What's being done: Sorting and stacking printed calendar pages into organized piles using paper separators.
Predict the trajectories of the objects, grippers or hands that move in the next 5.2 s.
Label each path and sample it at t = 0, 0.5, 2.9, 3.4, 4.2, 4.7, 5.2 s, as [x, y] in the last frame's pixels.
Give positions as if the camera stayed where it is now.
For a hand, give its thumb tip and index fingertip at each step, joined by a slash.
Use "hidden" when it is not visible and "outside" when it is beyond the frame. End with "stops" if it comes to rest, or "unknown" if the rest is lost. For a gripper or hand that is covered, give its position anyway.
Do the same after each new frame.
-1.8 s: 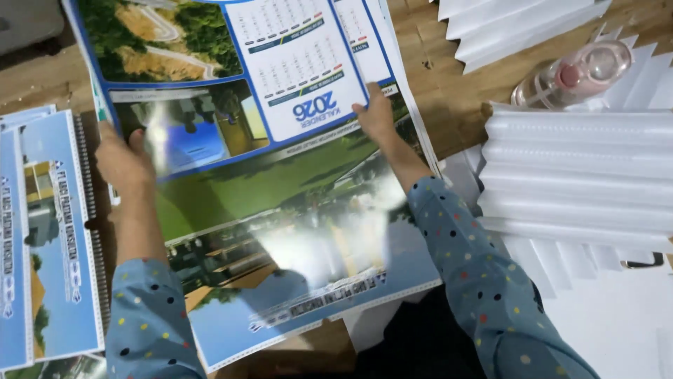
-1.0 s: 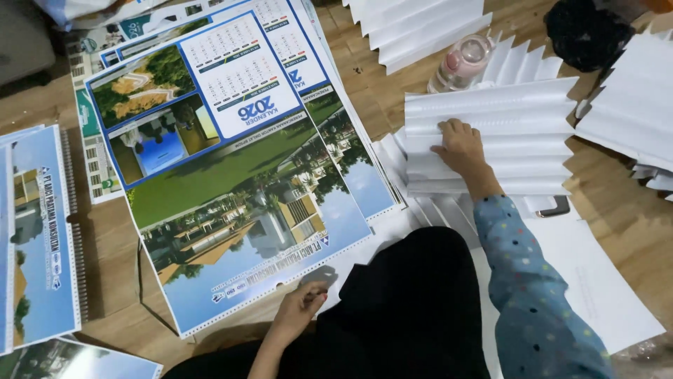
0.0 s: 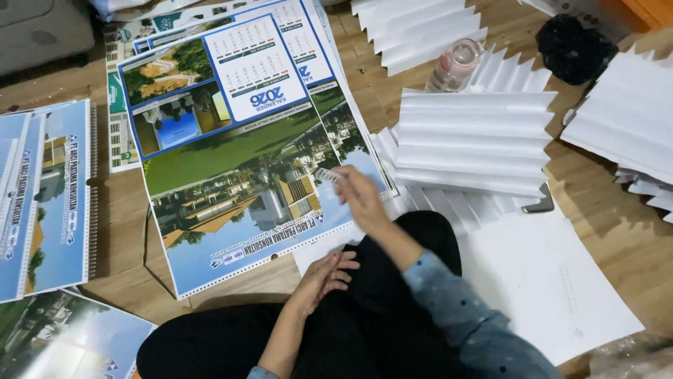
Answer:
clear bottle with pink lid: [454, 67] [454, 67] [432, 39] [376, 5] [361, 51] stops
white wire binding coil: [330, 176] [306, 254] hidden hidden [347, 253] [334, 250] [333, 249]
left hand: [334, 256]/[350, 255] [267, 267]/[274, 264] unknown
right hand: [343, 184]/[332, 170] [332, 250]/[322, 242] [414, 49]/[443, 13] [356, 10]/outside [479, 195]/[501, 203] [472, 175]/[485, 170] [332, 243]/[326, 253]

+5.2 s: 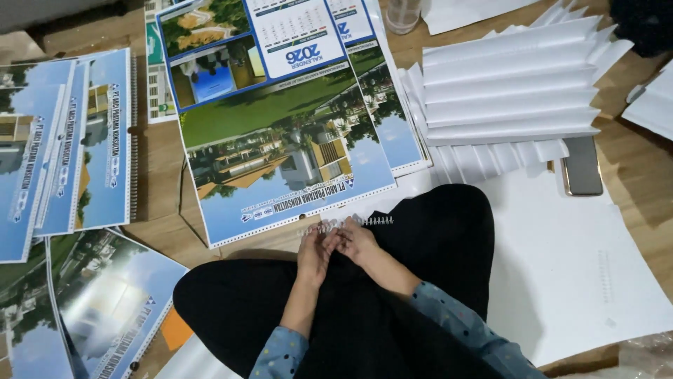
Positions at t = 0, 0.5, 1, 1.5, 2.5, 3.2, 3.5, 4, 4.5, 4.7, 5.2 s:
pleated white paper sheet: [510, 84] [510, 84] [510, 84] [510, 84] [510, 84] [510, 84] [510, 84] [510, 84] [494, 75] [498, 76] [511, 94]
white wire binding coil: [350, 222] [347, 215] [353, 212] [351, 210] [356, 204] [353, 202] [355, 200] [372, 181] stops
left hand: [314, 227]/[316, 231] [310, 225]/[311, 224] [321, 219]/[317, 220] [321, 218]/[319, 224] [318, 212]/[308, 217] [309, 213]/[306, 222] [312, 212]/[307, 222] [329, 201]/[324, 211] [325, 205]/[328, 207] [313, 217]/[319, 217] [308, 218]/[316, 216]
right hand: [349, 216]/[342, 226] [351, 205]/[353, 204] [371, 202]/[374, 203] [370, 199]/[370, 204] [368, 199]/[374, 199] [374, 192]/[378, 198] [390, 186]/[385, 191] [414, 164]/[409, 168] [459, 84]/[460, 74] [452, 71]/[457, 46] [460, 73]/[465, 57]

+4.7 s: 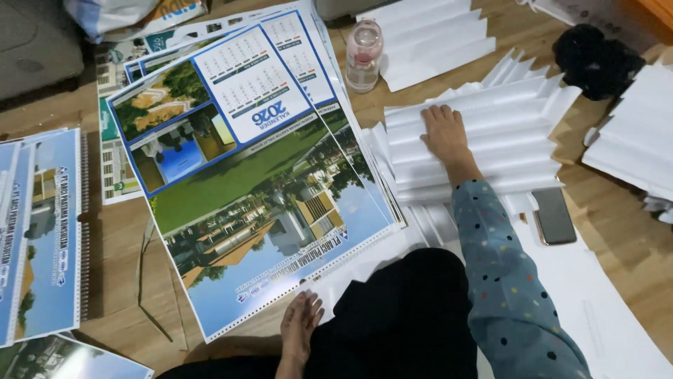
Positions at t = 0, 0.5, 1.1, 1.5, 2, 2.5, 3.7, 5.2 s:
pleated white paper sheet: [470, 137] [480, 150] [477, 138] [474, 149] [429, 204] stops
white wire binding coil: hidden [432, 119] [451, 101] [439, 95] [289, 299] [270, 333] [280, 326] [262, 324]
left hand: [299, 298]/[306, 294] [294, 299]/[302, 293] [296, 304]/[303, 296] [294, 314]/[299, 307] [278, 325]/[278, 316] [251, 340]/[249, 332] [252, 332]/[252, 330] [241, 326]/[241, 338]
right hand: [426, 135]/[428, 112] [434, 134]/[436, 119] [441, 115]/[445, 100] [426, 99]/[430, 104] [319, 264]/[309, 266] [303, 305]/[301, 305] [301, 307]/[304, 301] [283, 307]/[293, 306]

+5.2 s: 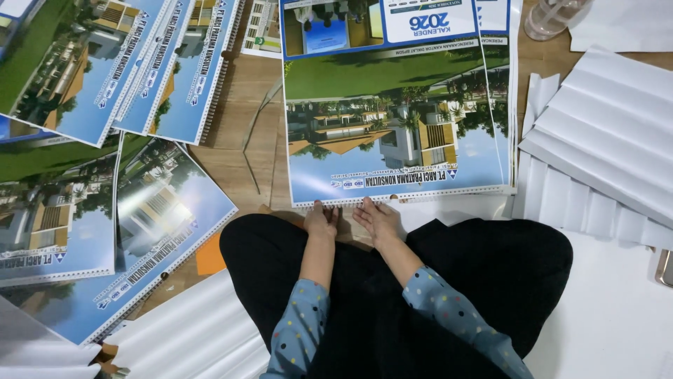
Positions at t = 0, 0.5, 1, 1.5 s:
left hand: [317, 199]/[309, 211] [313, 200]/[311, 207] [307, 201]/[304, 204] [304, 195]/[306, 197]
right hand: [366, 197]/[371, 203] [368, 196]/[368, 204] [373, 193]/[394, 196] [388, 187]/[390, 191]

